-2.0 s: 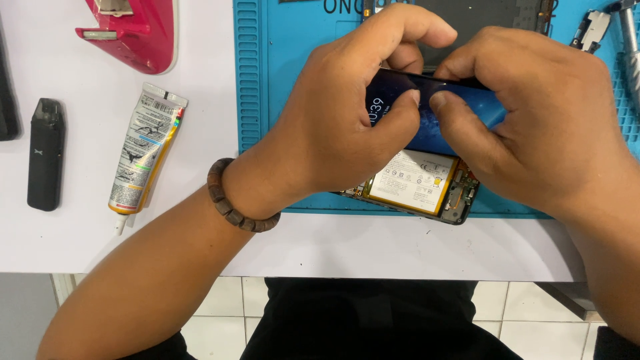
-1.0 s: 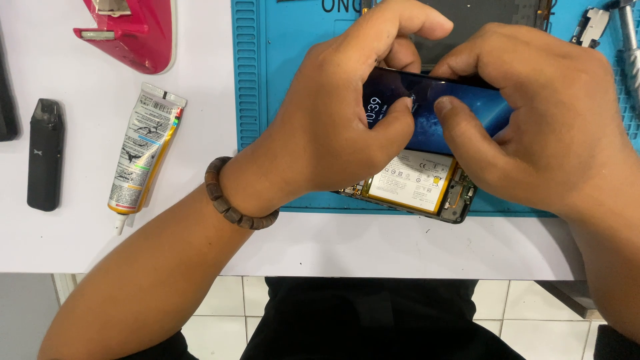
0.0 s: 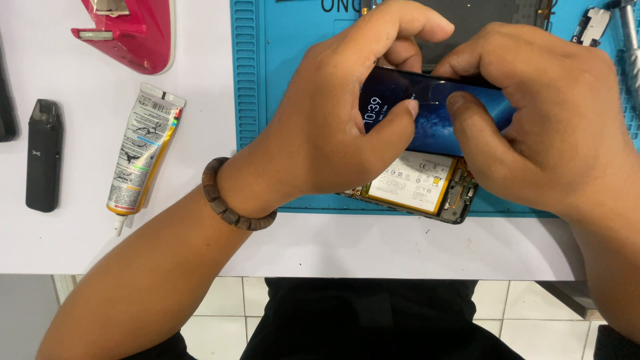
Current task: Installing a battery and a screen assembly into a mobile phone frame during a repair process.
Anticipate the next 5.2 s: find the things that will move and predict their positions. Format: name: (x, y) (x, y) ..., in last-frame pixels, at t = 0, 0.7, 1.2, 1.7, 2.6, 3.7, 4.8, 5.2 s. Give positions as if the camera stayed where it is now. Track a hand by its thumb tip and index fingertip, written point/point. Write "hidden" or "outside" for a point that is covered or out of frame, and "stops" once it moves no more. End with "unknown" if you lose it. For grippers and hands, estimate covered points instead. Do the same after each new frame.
left hand: (406, 107)/(442, 38) (411, 97)/(445, 45) (417, 92)/(444, 50) (403, 104)/(443, 35) (417, 94)/(445, 37) (414, 88)/(446, 34) (417, 95)/(447, 40) (408, 108)/(448, 34)

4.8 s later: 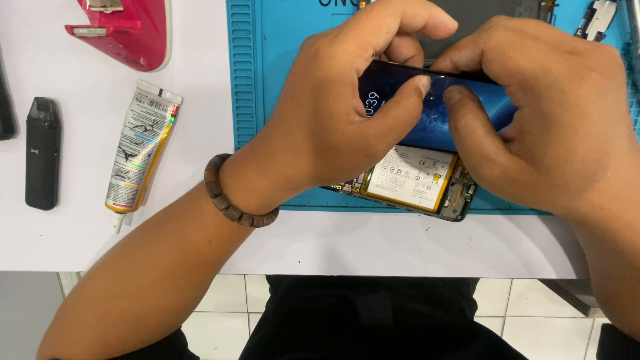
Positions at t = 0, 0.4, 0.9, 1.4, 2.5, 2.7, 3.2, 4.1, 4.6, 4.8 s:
left hand: (416, 91)/(446, 33) (406, 104)/(446, 28) (412, 95)/(446, 38) (398, 98)/(444, 20) (406, 98)/(446, 30) (398, 103)/(440, 28) (399, 101)/(436, 21) (410, 89)/(439, 11) (413, 85)/(436, 2) (396, 85)/(431, 4)
right hand: (463, 93)/(443, 74) (464, 93)/(441, 75) (466, 94)/(443, 72) (464, 93)/(442, 74) (462, 93)/(436, 65) (468, 89)/(450, 55) (470, 88)/(461, 80) (467, 93)/(454, 80) (466, 90)/(459, 81) (467, 88)/(460, 75)

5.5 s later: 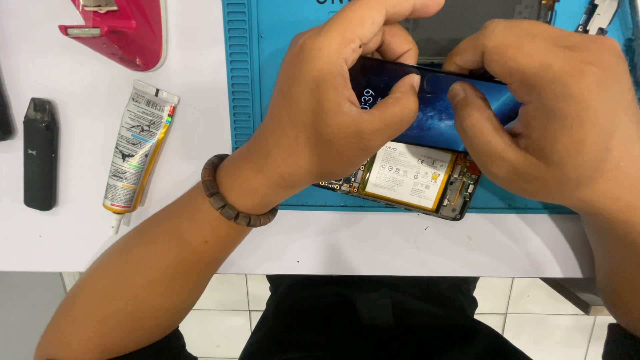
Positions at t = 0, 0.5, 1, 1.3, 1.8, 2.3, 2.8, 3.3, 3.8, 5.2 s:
left hand: (407, 80)/(434, 3) (406, 98)/(436, 1) (408, 90)/(440, 9) (408, 88)/(443, 5) (398, 102)/(440, 6) (399, 101)/(435, 11) (398, 102)/(435, 9) (395, 108)/(433, 10) (397, 110)/(436, 9) (411, 92)/(443, 10)
right hand: (465, 91)/(455, 79) (465, 87)/(458, 78) (465, 92)/(454, 78) (465, 88)/(454, 77) (454, 98)/(455, 80) (445, 92)/(455, 87) (439, 90)/(455, 85) (445, 99)/(449, 81) (440, 93)/(450, 81) (461, 89)/(449, 81)

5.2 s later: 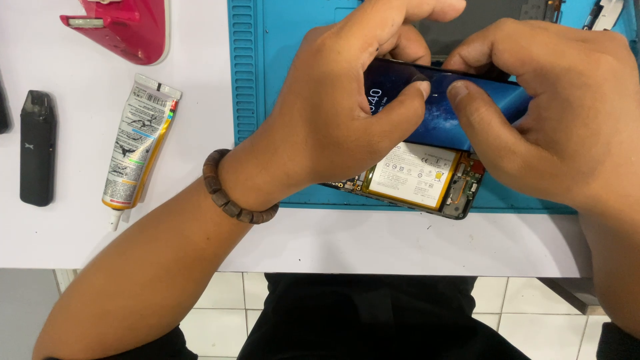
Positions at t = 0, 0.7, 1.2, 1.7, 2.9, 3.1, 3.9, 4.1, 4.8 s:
left hand: (418, 89)/(452, 6) (415, 98)/(439, 18) (402, 95)/(459, 1) (414, 82)/(464, 5) (412, 79)/outside (415, 78)/outside (414, 79)/outside (400, 80)/outside (426, 78)/outside

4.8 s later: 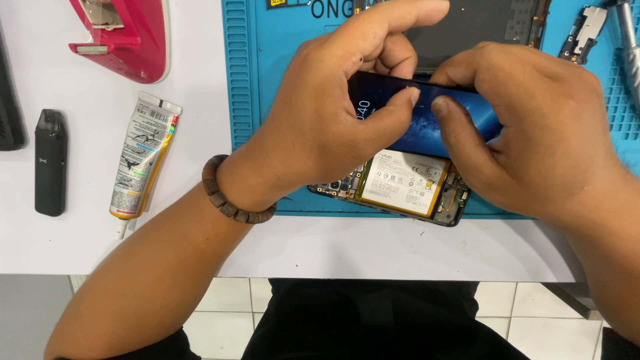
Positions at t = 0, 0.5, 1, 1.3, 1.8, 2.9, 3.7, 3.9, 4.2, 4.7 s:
phone screen assembly: (423, 117) (420, 117) (421, 116) (421, 116) (420, 117) (416, 110) (418, 99) stops
left hand: (410, 92)/(439, 7) (386, 109)/(433, 7) (397, 100)/(435, 6) (399, 95)/(437, 5) (405, 90)/(436, 3) (378, 183)/(383, 161) (389, 285)/(364, 229) (388, 281)/(367, 222) (388, 283)/(365, 217) (390, 284)/(365, 217)
right hand: (448, 102)/(443, 85) (449, 102)/(446, 84) (447, 102)/(444, 83) (447, 101)/(442, 82) (446, 102)/(442, 83) (451, 91)/(442, 78) (445, 83)/(444, 75) stops

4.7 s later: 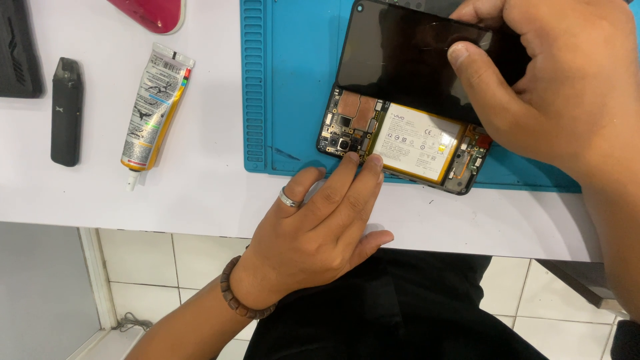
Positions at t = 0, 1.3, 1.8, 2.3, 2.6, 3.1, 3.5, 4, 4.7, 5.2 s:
phone screen assembly: (435, 63) (441, 67) (439, 70) (446, 70) (447, 69) (446, 69) (439, 67) (439, 69) (445, 69) (445, 70)
left hand: (397, 239)/(374, 177) (391, 185)/(378, 109) (400, 39)/outside (412, 46)/outside (423, 42)/outside (427, 32)/outside (339, 22)/outside (400, 47)/outside (420, 35)/outside (428, 34)/outside
right hand: (463, 46)/(464, 30) (482, 35)/(465, 23) (476, 56)/(467, 40) (476, 57)/(469, 43) (477, 56)/(471, 44) (474, 56)/(470, 45) (482, 48)/(483, 31) (477, 49)/(476, 34) (476, 57)/(469, 43) (474, 55)/(469, 42)

